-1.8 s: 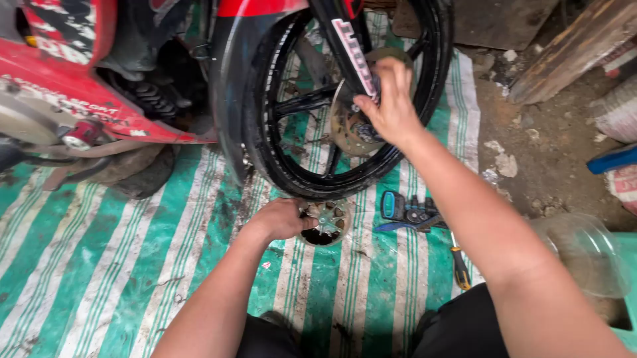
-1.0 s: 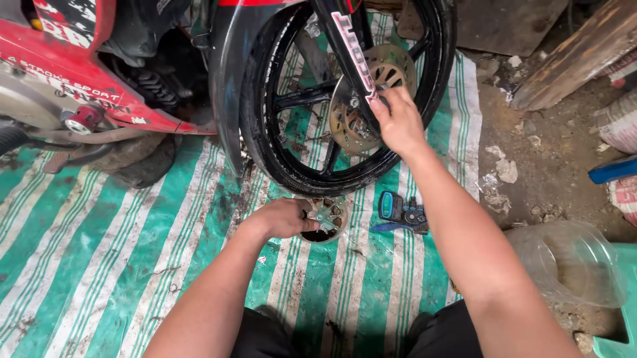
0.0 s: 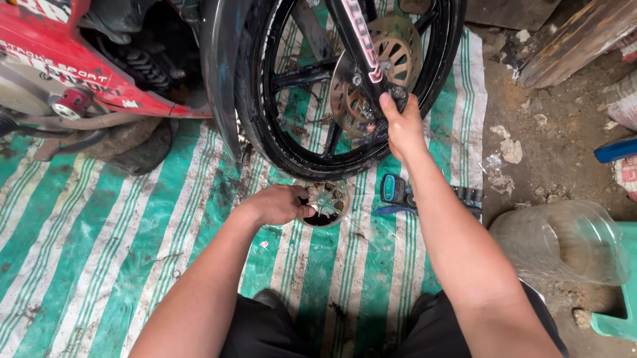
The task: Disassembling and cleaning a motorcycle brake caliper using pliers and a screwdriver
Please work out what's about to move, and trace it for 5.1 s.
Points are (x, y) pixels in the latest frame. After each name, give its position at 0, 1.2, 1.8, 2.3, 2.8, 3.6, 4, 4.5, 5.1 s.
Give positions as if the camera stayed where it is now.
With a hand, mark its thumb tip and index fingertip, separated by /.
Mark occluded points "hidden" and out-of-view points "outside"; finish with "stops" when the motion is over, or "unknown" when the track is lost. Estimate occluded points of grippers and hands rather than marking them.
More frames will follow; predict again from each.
dark cleaning rag: (396, 101) (305, 157) (347, 156) (328, 136) (516, 203) (506, 294) (491, 300) (522, 282) (522, 278)
black motorcycle front wheel: (356, 72) (349, 76) (358, 69) (362, 63) (373, 88) stops
left hand: (318, 210)/(306, 199) (318, 219)/(311, 211) (320, 198)/(307, 191) (320, 198)/(309, 187) (358, 223)/(354, 212) (464, 264)/(463, 260) (517, 284)/(517, 273) (529, 267)/(516, 272) (533, 236)/(511, 260)
right hand: (384, 90)/(392, 96) (304, 173)/(312, 144) (343, 160)/(351, 145) (323, 146)/(320, 133) (524, 178)/(530, 187) (474, 308)/(469, 299) (498, 292)/(498, 293) (526, 274)/(530, 267) (536, 280)/(534, 275)

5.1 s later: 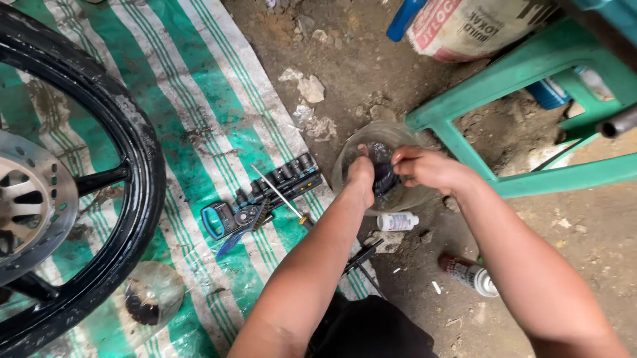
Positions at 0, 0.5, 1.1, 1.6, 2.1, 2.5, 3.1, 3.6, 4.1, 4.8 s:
dark cleaning rag: (384, 177) (400, 159) (404, 148) (397, 117) (405, 119) (394, 108) (376, 120) (164, 245) (109, 250) (175, 222)
left hand: (367, 136)/(372, 161) (410, 160)/(409, 149) (416, 133)/(422, 132) (411, 101)/(413, 118) (429, 110)/(427, 105) (408, 89)/(410, 119) (368, 107)/(368, 112) (65, 236)/(91, 224) (66, 267)/(67, 250) (164, 252)/(161, 249)
right hand: (392, 173)/(391, 167) (400, 159)/(387, 152) (388, 174)/(384, 154) (385, 170)/(386, 155) (389, 160)/(393, 149) (376, 168)/(380, 151) (374, 159)/(376, 127) (171, 247)/(138, 196) (88, 222)/(79, 237) (204, 216)/(175, 205)

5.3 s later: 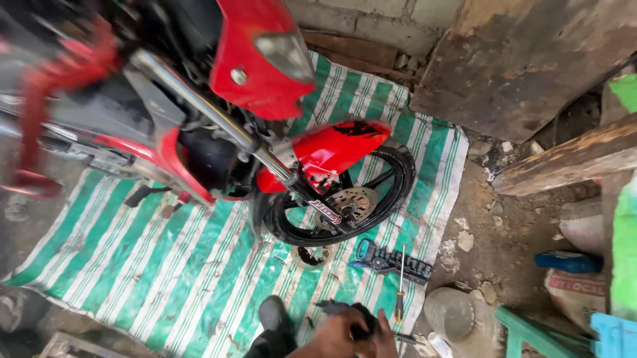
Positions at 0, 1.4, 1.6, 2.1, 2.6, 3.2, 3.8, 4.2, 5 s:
dark cleaning rag: (356, 318) hidden hidden (399, 123) (456, 276) (401, 205) hidden hidden hidden
left hand: (363, 339)/(356, 327) (357, 251)/(349, 247) (362, 254)/(357, 250) (344, 248)/(343, 251) (304, 298)/(291, 306) (244, 329)/(239, 304) (109, 250)/(108, 249) (46, 231)/(81, 186) outside
right hand: (378, 314)/(365, 315) (328, 163)/(331, 161) (346, 147)/(355, 143) (403, 119)/(411, 135) (465, 238)/(464, 257) (395, 184)/(408, 182) (363, 153)/(363, 148) unknown

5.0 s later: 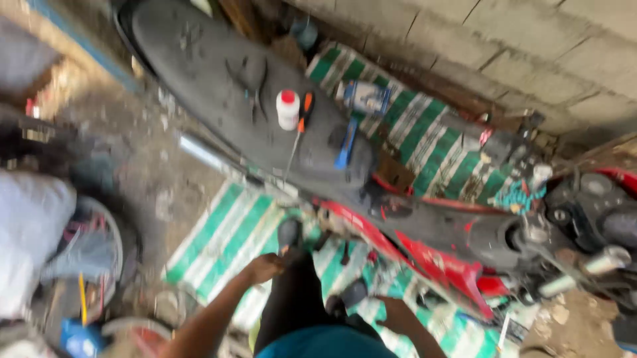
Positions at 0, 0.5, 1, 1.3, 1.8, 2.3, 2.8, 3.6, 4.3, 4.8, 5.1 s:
black brake reservoir cover: (337, 136) (333, 146) (341, 147) (302, 174) (269, 175) (314, 173) (536, 238) (624, 280) (520, 273) (531, 278) (530, 270)
orange and black screwdriver: (303, 121) (303, 121) (303, 121) (303, 121) (316, 122) (399, 152) outside outside outside outside outside
motorcycle handlebar with gauges and red levers: (572, 219) (572, 219) (572, 219) (572, 219) (572, 219) (572, 219) (572, 219) (564, 228) (599, 251) (606, 258) (609, 257)
left hand: (268, 262)/(266, 265) (325, 159)/(336, 132) (333, 156)/(345, 129) (295, 185)/(309, 153) (266, 192)/(274, 156) (306, 186)/(321, 162) (518, 255)/(546, 224) (597, 301)/(633, 262) (498, 288)/(534, 262) (510, 292)/(544, 264) (512, 287)/(540, 252)
right hand: (376, 307)/(368, 286) (353, 243)/(359, 231) (340, 265)/(343, 259) (322, 184)/(329, 182) (315, 115)/(326, 124) (383, 159)/(392, 162) outside outside outside outside outside

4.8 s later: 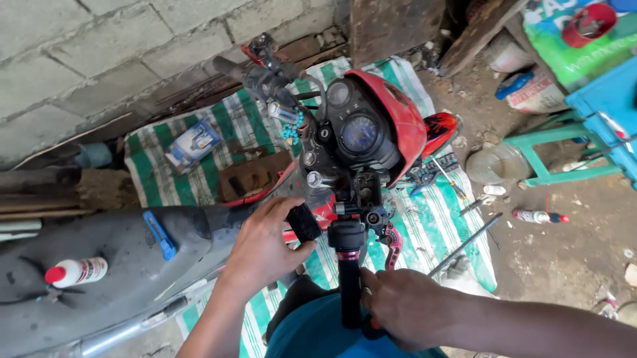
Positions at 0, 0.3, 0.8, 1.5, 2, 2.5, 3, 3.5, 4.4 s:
black brake reservoir cover: (304, 223) (294, 221) (292, 214) (314, 206) (243, 213) (218, 231) (238, 229) (255, 207) (368, 190)
orange and black screwdriver: (380, 320) (384, 305) (463, 247) (449, 237) (457, 240) (457, 236) (417, 271) (393, 286) (402, 287)
motorcycle handlebar with gauges and red levers: (328, 149) (327, 147) (341, 138) (341, 138) (341, 138) (341, 138) (336, 140) (332, 145) (339, 145)
left hand: (307, 245)/(301, 201) (303, 241)/(289, 198) (300, 235)/(287, 192) (320, 229)/(314, 182) (253, 231)/(235, 207) (228, 242)/(206, 222) (246, 241)/(229, 218) (262, 221)/(248, 192) (360, 214)/(372, 166)
right hand: (392, 322)/(375, 302) (393, 313)/(379, 296) (456, 278)/(444, 249) (432, 257)/(440, 241) (442, 254)/(449, 245) (434, 269)/(446, 263) (407, 302)/(403, 275) (399, 308)/(388, 291) (400, 313)/(399, 294)

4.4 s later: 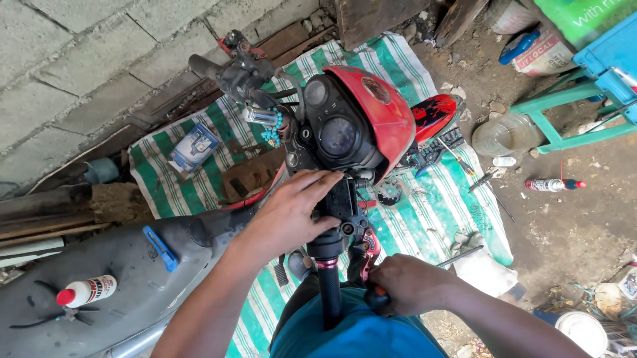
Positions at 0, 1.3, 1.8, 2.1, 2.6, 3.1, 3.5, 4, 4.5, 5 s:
orange and black screwdriver: (380, 294) (377, 286) (374, 288) (372, 287) (368, 283) (589, 210) (390, 208) (371, 178) (345, 196) (317, 184)
motorcycle handlebar with gauges and red levers: (311, 151) (308, 151) (308, 148) (308, 147) (311, 149) (289, 163) stops
left hand: (333, 222)/(340, 173) (325, 219)/(352, 181) (327, 211)/(357, 187) (330, 215)/(349, 166) (335, 212)/(342, 171) (329, 216)/(340, 178) (336, 207)/(344, 170) (335, 205)/(342, 168) stops
right hand: (388, 316)/(386, 296) (377, 312)/(379, 289) (376, 315)/(380, 294) (375, 315)/(378, 296) (365, 307)/(373, 291) (568, 237)/(570, 200) (372, 208)/(409, 181) (347, 184)/(383, 153) (334, 199)/(362, 138) (337, 167)/(301, 111)

